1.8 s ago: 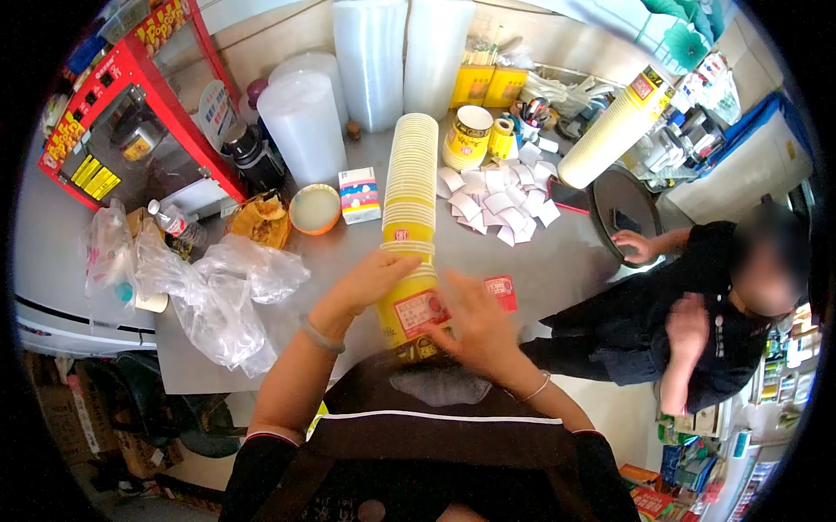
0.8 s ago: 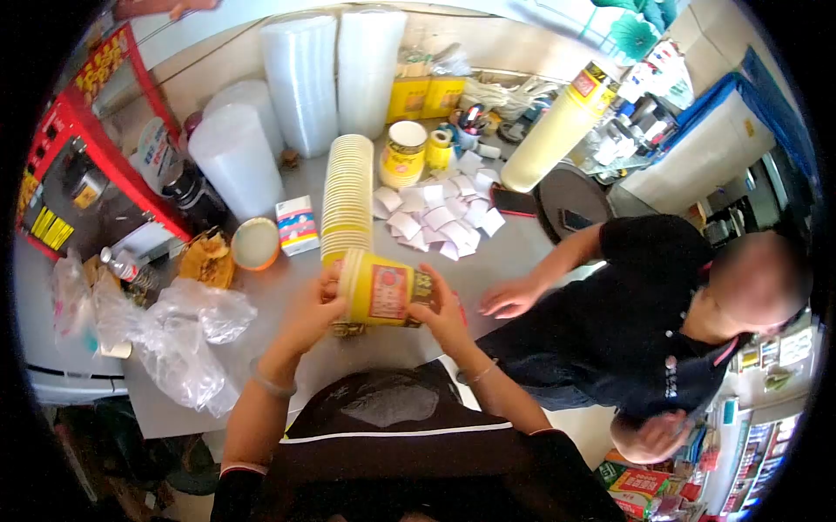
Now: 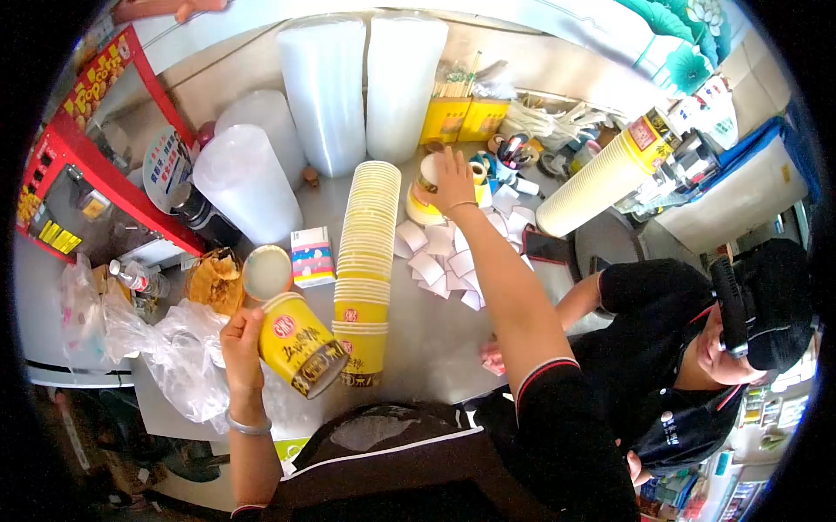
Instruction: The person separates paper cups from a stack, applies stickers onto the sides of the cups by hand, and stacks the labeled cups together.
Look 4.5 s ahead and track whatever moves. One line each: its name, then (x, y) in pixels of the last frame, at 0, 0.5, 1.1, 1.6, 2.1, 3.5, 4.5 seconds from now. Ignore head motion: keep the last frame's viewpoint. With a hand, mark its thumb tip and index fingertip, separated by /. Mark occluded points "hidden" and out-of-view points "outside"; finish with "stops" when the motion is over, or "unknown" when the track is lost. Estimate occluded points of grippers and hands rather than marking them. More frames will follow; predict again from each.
yellow paper cup: (302, 345) (376, 418) (370, 435) (373, 439) (367, 437) (352, 433) (364, 432)
left hand: (256, 310)/(264, 320) (374, 372)/(363, 387) (357, 388)/(358, 404) (356, 394)/(360, 414) (348, 391)/(352, 411) (342, 400)/(348, 406) (345, 386)/(352, 402)
right hand: (420, 185)/(441, 149) (517, 357)/(517, 352) (529, 381)/(528, 375) (499, 380)/(497, 372) (484, 393)/(480, 384) (499, 353)/(496, 337) (484, 380)/(479, 370)

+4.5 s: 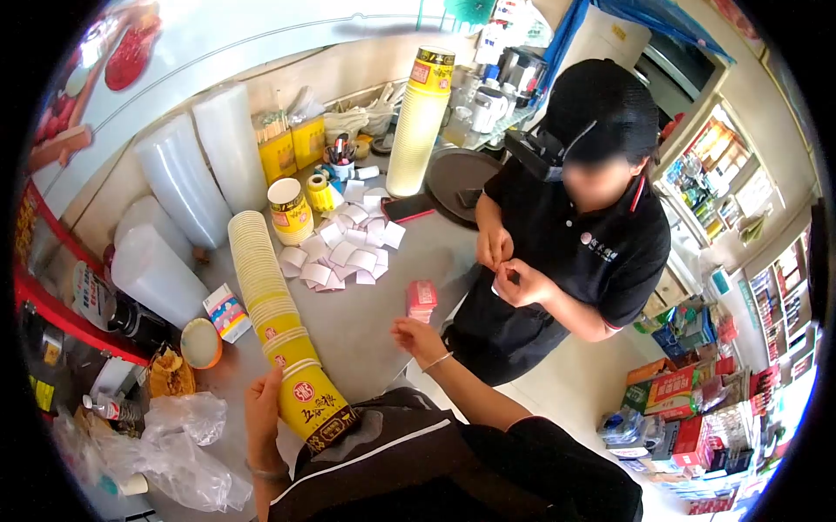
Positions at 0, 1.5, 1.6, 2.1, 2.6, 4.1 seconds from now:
yellow paper cup: (313, 406) (315, 395) (317, 388) (343, 383) (350, 397) (325, 394)
left hand: (275, 370)/(290, 384) (283, 350)/(288, 357) (290, 343)/(295, 350) (326, 330)/(333, 334) (341, 338)/(350, 340) (294, 356)/(308, 353)
right hand: (402, 325)/(394, 321) (405, 312)/(399, 309) (406, 311)/(400, 309) (411, 308)/(406, 305) (433, 331)/(429, 332) (421, 331)/(416, 328)

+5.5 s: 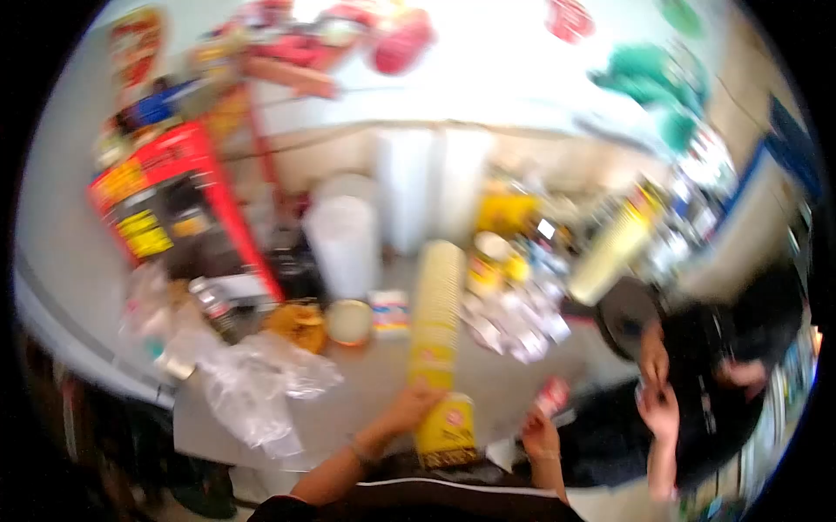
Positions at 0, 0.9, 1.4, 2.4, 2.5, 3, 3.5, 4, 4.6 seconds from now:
yellow paper cup: (445, 431) (457, 439) (461, 440) (463, 437) (465, 437) (466, 433) (462, 432) (467, 430) (468, 439)
red sticker: hidden hidden hidden hidden hidden hidden (600, 393) (607, 395) (537, 363)
left hand: (442, 392)/(442, 396) (443, 391)/(447, 407) (445, 389)/(451, 406) (447, 389)/(454, 403) (450, 389)/(455, 403) (451, 386)/(457, 398) (446, 387)/(450, 401) (452, 386)/(455, 404) (467, 402)/(467, 405)
right hand: (537, 412)/(539, 412) (548, 411)/(543, 405) (535, 415)/(532, 411) (534, 415)/(530, 409) (534, 415)/(530, 409) (557, 410)/(548, 401) (624, 410)/(602, 401) (611, 395)/(606, 389) (538, 382)/(537, 370)

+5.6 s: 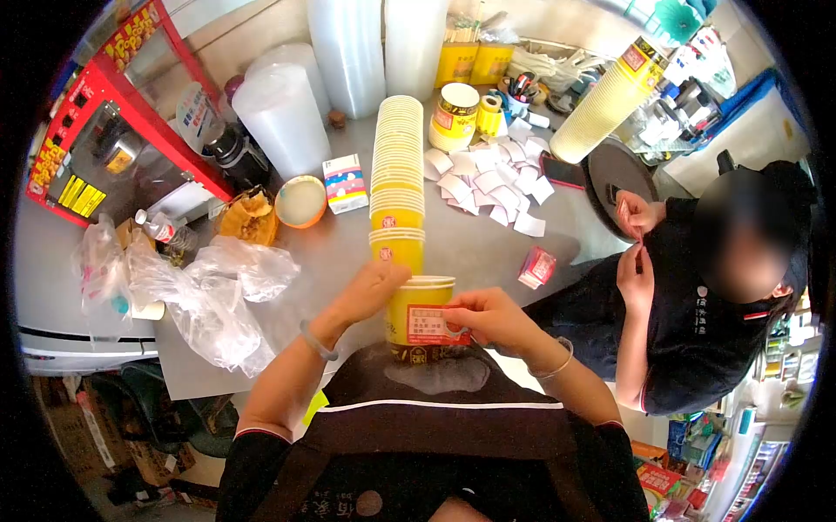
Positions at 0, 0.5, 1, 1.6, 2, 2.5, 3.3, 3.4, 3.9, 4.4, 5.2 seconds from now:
yellow paper cup: (422, 320) (422, 323) (444, 269) (462, 220) (458, 99) (457, 108) stops
yellow paper cup: hidden hidden hidden (389, 206) (331, 235) (412, 294) (430, 299) (426, 308) (429, 303) (411, 303) (412, 294)
red sticker: (435, 325) (431, 327) (446, 265) (458, 216) hidden hidden hidden hidden hidden hidden hidden
red sticker: hidden hidden hidden hidden hidden hidden (485, 247) (483, 239) (446, 198) (423, 294) hidden
left hand: (405, 266)/(406, 288) (417, 325)/(420, 307) (420, 268)/(425, 266) (357, 210)/(361, 208) (290, 196)/(300, 205) (403, 245)/(402, 258) (397, 305)/(407, 296) (402, 313)/(411, 294) (431, 285)/(429, 283) (380, 271)/(389, 283) (417, 290)/(418, 282)
right hand: (447, 313)/(444, 320) (437, 321)/(444, 310) (462, 290)/(472, 257) (478, 237)/(505, 200) (451, 95)/(468, 64) (599, 216)/(604, 220) (506, 260)/(492, 251) (507, 249)/(490, 240) (483, 222)/(473, 217) (444, 294)/(447, 318) (422, 300)/(435, 255)

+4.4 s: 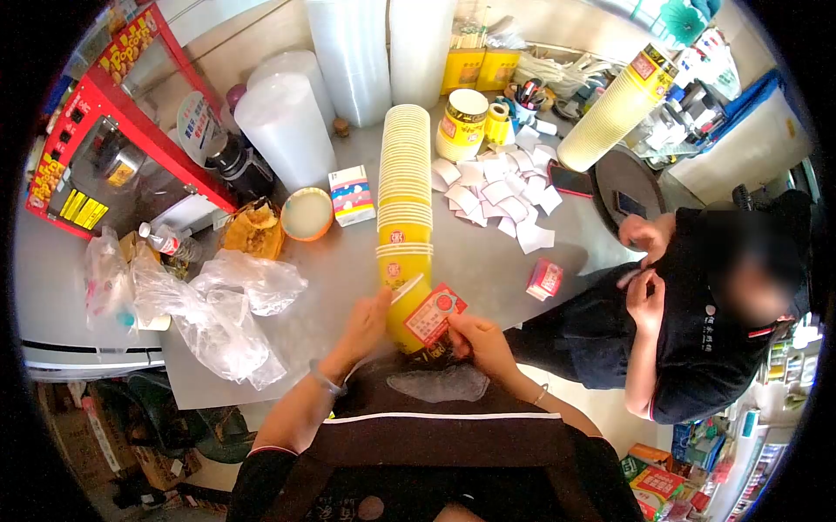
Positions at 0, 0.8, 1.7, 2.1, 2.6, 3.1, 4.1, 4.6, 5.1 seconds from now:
yellow paper cup: (421, 320) (421, 313) (470, 85) (464, 117) stops
yellow paper cup: hidden hidden (408, 278) (408, 278) (419, 288) (429, 311) (441, 315) (422, 320) (439, 330)
small stack of yellow paper cups: hidden hidden (407, 249) (407, 249) (419, 259) (425, 288) (445, 274) (422, 282) (430, 293)
short stack of yellow paper cups: hidden hidden (405, 241) (405, 241) (405, 241) (405, 241) (436, 234) (418, 231) (421, 241)
red sticker: (434, 315) hidden (465, 89) hidden hidden hidden hidden hidden hidden
red sticker: hidden hidden hidden hidden (621, 247) (460, 283) (490, 256) (466, 259) (466, 266)
left hand: (390, 292)/(399, 302) (428, 311)/(428, 302) (340, 268)/(340, 259) (375, 262)/(366, 251) (405, 269)/(392, 259) (426, 298)/(409, 283) (425, 250)/(416, 246) (398, 256)/(389, 245) (409, 271)/(406, 275)
right hand: (454, 315)/(457, 338) (433, 324)/(446, 278) (476, 85)/(494, 46) (471, 180)/(487, 155) (642, 244)/(633, 249) (480, 288)/(473, 287) (506, 264)/(499, 262) (484, 257)/(465, 245) (482, 282)/(473, 276)

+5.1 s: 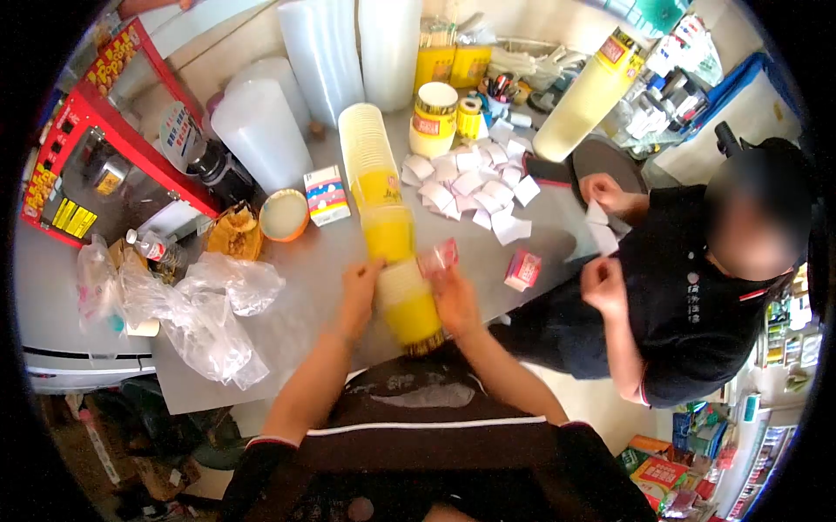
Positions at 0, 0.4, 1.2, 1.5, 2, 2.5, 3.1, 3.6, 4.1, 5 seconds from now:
yellow paper cup: (414, 322) (420, 348) (416, 317) (421, 320) (427, 320) (435, 322) (431, 318) (434, 313) (433, 76) (454, 105)
small stack of yellow paper cups: (402, 286) (418, 306) (383, 288) (378, 301) (380, 307) (383, 307) (380, 310) (374, 303) (310, 248) (405, 302)
red sticker: (438, 257) (451, 297) (432, 305) (425, 311) (425, 318) (429, 320) (419, 316) (418, 310) (420, 75) (438, 114)
left hand: (380, 264)/(379, 269) (394, 274)/(409, 282) (362, 261)/(365, 287) (387, 298)/(386, 297) (397, 325)/(400, 304) (399, 331)/(400, 312) (397, 323)/(396, 311) (387, 323)/(390, 307) (287, 244)/(292, 220) (388, 254)/(392, 265)
right hand: (454, 272)/(445, 267) (468, 300)/(458, 289) (466, 311)/(459, 319) (452, 311)/(447, 322) (448, 310)/(443, 318) (447, 311)/(444, 318) (416, 334)/(420, 284) (443, 338)/(452, 284) (437, 77)/(462, 36) (602, 270)/(588, 269)

